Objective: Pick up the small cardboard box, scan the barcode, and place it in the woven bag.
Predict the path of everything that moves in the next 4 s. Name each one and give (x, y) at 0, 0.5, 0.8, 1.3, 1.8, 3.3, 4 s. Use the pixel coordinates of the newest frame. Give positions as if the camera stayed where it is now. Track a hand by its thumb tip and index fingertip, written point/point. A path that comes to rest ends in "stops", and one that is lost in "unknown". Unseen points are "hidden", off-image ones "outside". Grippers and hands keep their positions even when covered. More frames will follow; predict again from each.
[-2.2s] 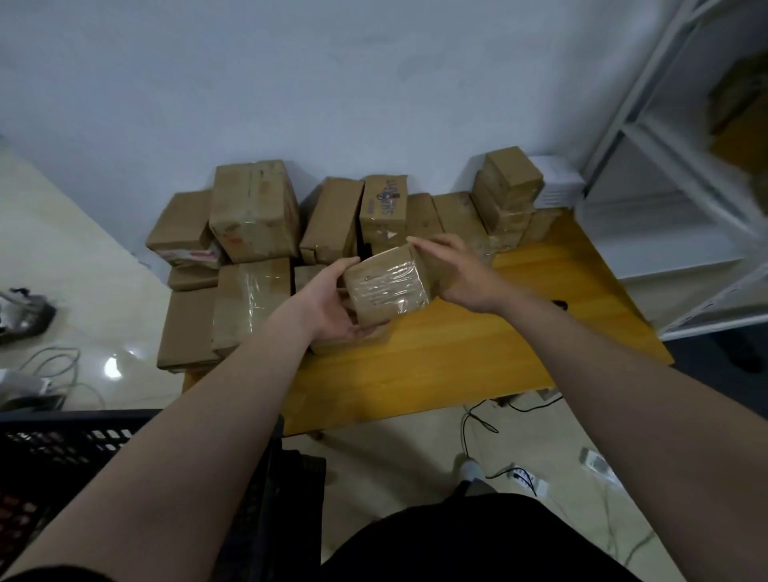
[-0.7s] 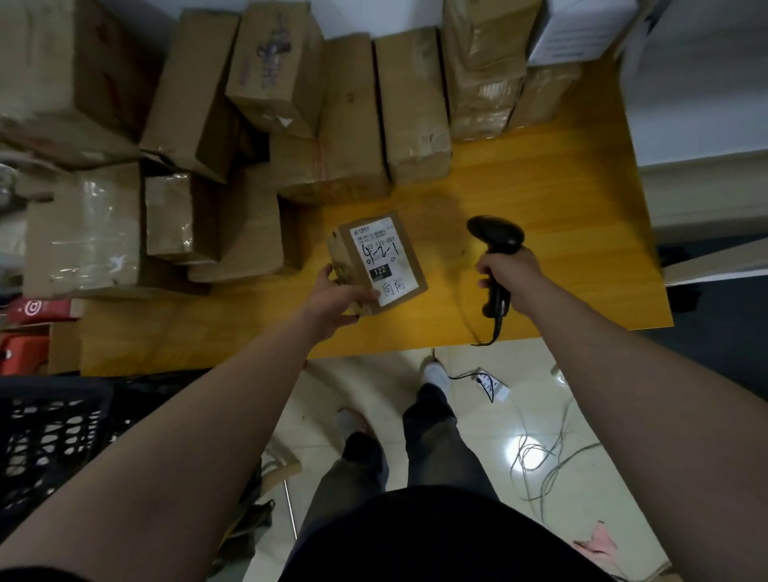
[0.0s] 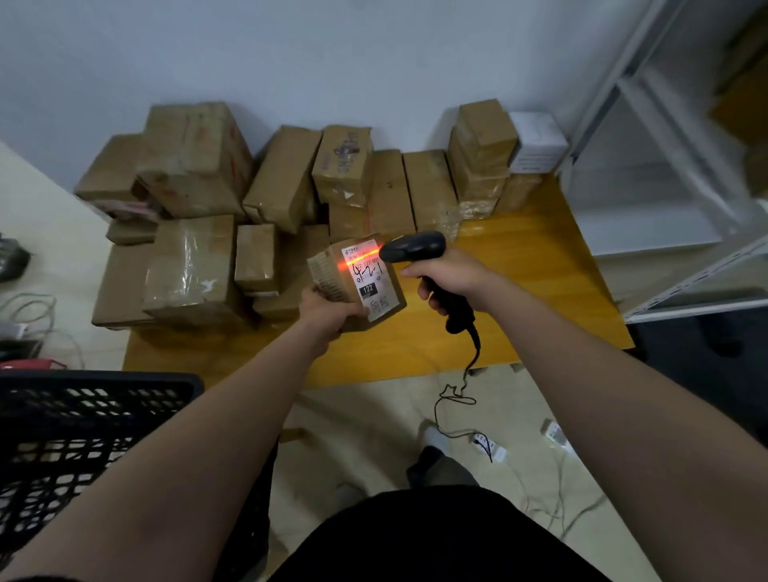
small taped cardboard box with label marked 4-2-1: (358, 281) (379, 270) (430, 266) (463, 274) (459, 294) outside outside
black handheld barcode scanner: (434, 270) (461, 263) (519, 265) (522, 300) (524, 283) stops
left hand: (369, 312)/(327, 288) (388, 300)/(345, 278) (435, 291)/(406, 279) (467, 294)/(429, 283) (459, 314)/(433, 308) outside outside
right hand: (403, 273)/(402, 270) (433, 263)/(435, 265) (519, 278)/(524, 275) (523, 299)/(526, 297) (511, 291)/(510, 287) outside outside

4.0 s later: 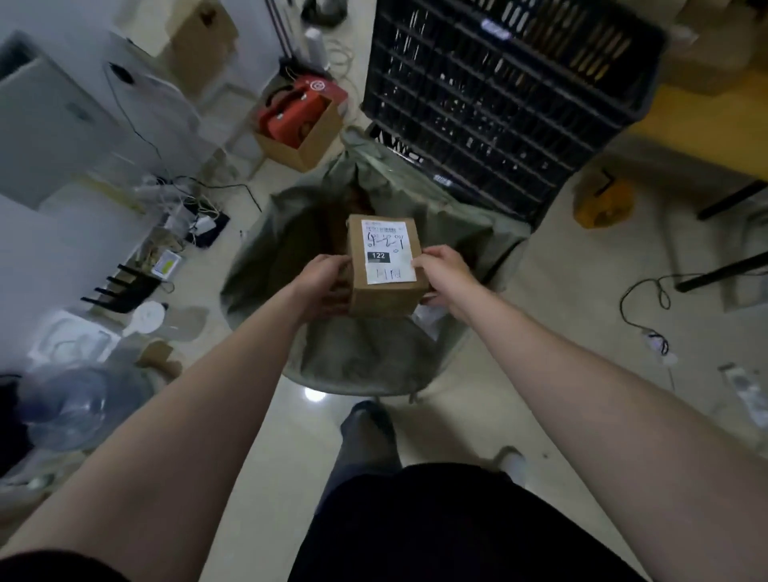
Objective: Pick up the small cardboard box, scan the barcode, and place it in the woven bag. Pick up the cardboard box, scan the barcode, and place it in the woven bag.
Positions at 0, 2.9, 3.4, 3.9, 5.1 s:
small taped cardboard box with label marked 4-2-1: (386, 264) (440, 270) (440, 270) hidden hidden
left hand: (351, 260)/(356, 269) (388, 269)/(395, 269) (418, 249)/(423, 254) (749, 232)/(754, 241) outside
right hand: (411, 260)/(416, 253) (417, 285)/(419, 289) (459, 274)/(446, 266) outside outside

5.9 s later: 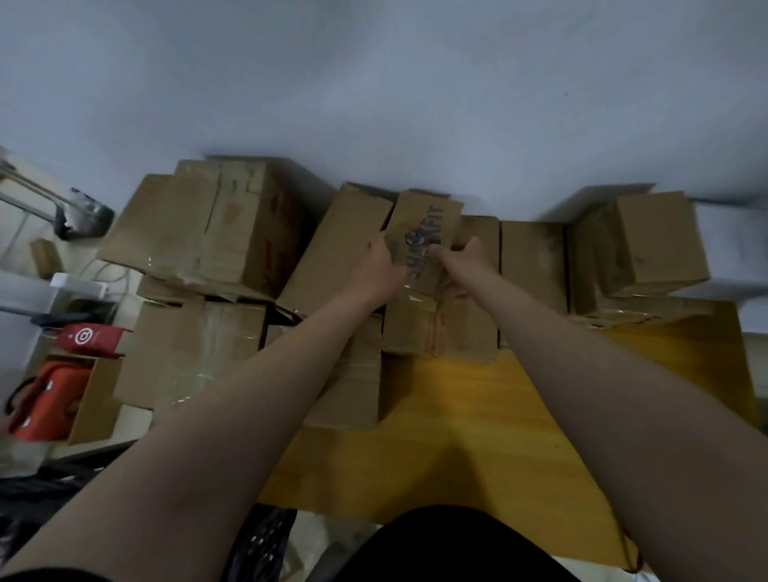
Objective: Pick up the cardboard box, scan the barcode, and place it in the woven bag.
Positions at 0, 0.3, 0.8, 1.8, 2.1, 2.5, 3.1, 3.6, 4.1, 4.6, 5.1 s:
cardboard box with blue print and 032 label: (421, 244) (432, 250) (444, 283) (484, 435) (514, 430) (493, 426) (419, 440) (393, 455) (474, 435) (534, 436) (529, 449)
black handheld barcode scanner: (638, 452) (638, 452) (638, 452) (638, 452) (635, 457) (585, 452) (511, 456) (485, 502) (599, 458) (633, 476) (617, 474)
left hand: (418, 263)/(393, 237) (412, 265)/(411, 252) (401, 289)/(399, 286) (473, 448)/(452, 430) (511, 450)/(494, 435) (491, 453)/(462, 424) (420, 475)/(395, 445) (391, 497)/(368, 458) (468, 471)/(447, 440) (533, 457)/(507, 430) (528, 479)/(497, 441)
right hand: (427, 244)/(453, 248) (455, 240)/(468, 247) (444, 291)/(480, 290) (564, 475)/(565, 453) (629, 485)/(668, 488) (572, 469)/(575, 464) (479, 491)/(488, 499) (445, 533)/(451, 545) (579, 481)/(584, 497) (626, 486)/(623, 489) (633, 474)/(650, 477)

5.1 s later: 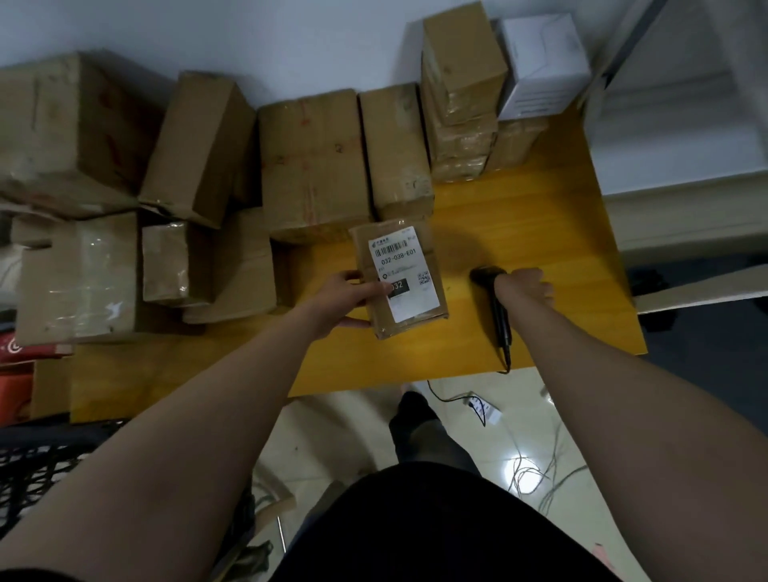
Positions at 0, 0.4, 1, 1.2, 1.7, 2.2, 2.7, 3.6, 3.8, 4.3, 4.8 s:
cardboard box with blue print and 032 label: (400, 276) (358, 370) outside outside outside outside outside outside outside outside outside
left hand: (390, 290)/(373, 278) (343, 391)/(336, 367) outside outside outside outside outside outside outside outside outside
right hand: (498, 281)/(516, 283) (406, 326)/(419, 320) outside outside outside outside outside outside outside outside outside

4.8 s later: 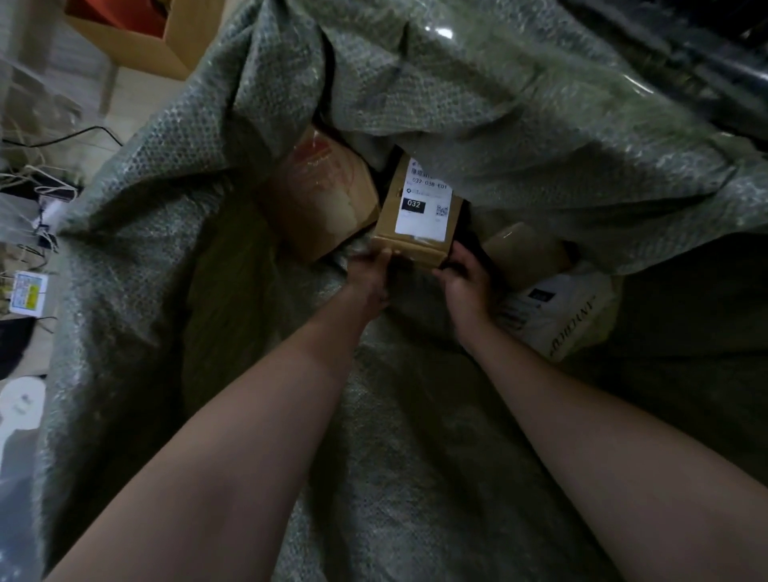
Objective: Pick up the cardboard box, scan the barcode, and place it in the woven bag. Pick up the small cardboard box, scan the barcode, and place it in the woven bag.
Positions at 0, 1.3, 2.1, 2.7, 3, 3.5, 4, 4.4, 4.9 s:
cardboard box with blue print and 032 label: (420, 210) (539, 284) hidden hidden hidden hidden hidden hidden hidden
left hand: (393, 247)/(391, 252) (523, 332)/(512, 342) unknown
right hand: (434, 272)/(446, 245) (639, 354)/(583, 344) unknown

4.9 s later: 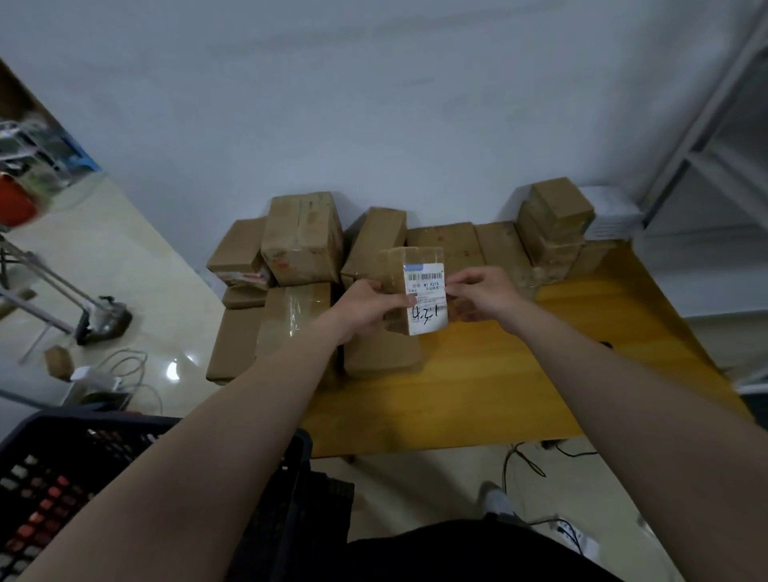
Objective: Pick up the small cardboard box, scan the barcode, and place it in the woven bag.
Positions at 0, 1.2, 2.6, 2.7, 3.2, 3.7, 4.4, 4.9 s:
small narrow cardboard box with label marked 4-3-1: (414, 289) (496, 345) (434, 298) (444, 297) (498, 337) (506, 357) (474, 396) outside
black handheld barcode scanner: hidden (577, 365) (525, 293) (533, 293) (612, 351) (585, 360) (591, 369) (591, 369)
left hand: (417, 301)/(405, 294) (520, 334)/(489, 332) (454, 300)/(431, 299) (464, 299)/(442, 298) (519, 328)/(496, 332) (525, 346)/(502, 350) (484, 436)/(461, 420) outside
right hand: (445, 290)/(444, 288) (569, 364)/(571, 360) (499, 294)/(495, 294) (508, 295)/(504, 293) (601, 354)/(602, 359) (588, 370)/(593, 363) (533, 404)/(526, 397) outside

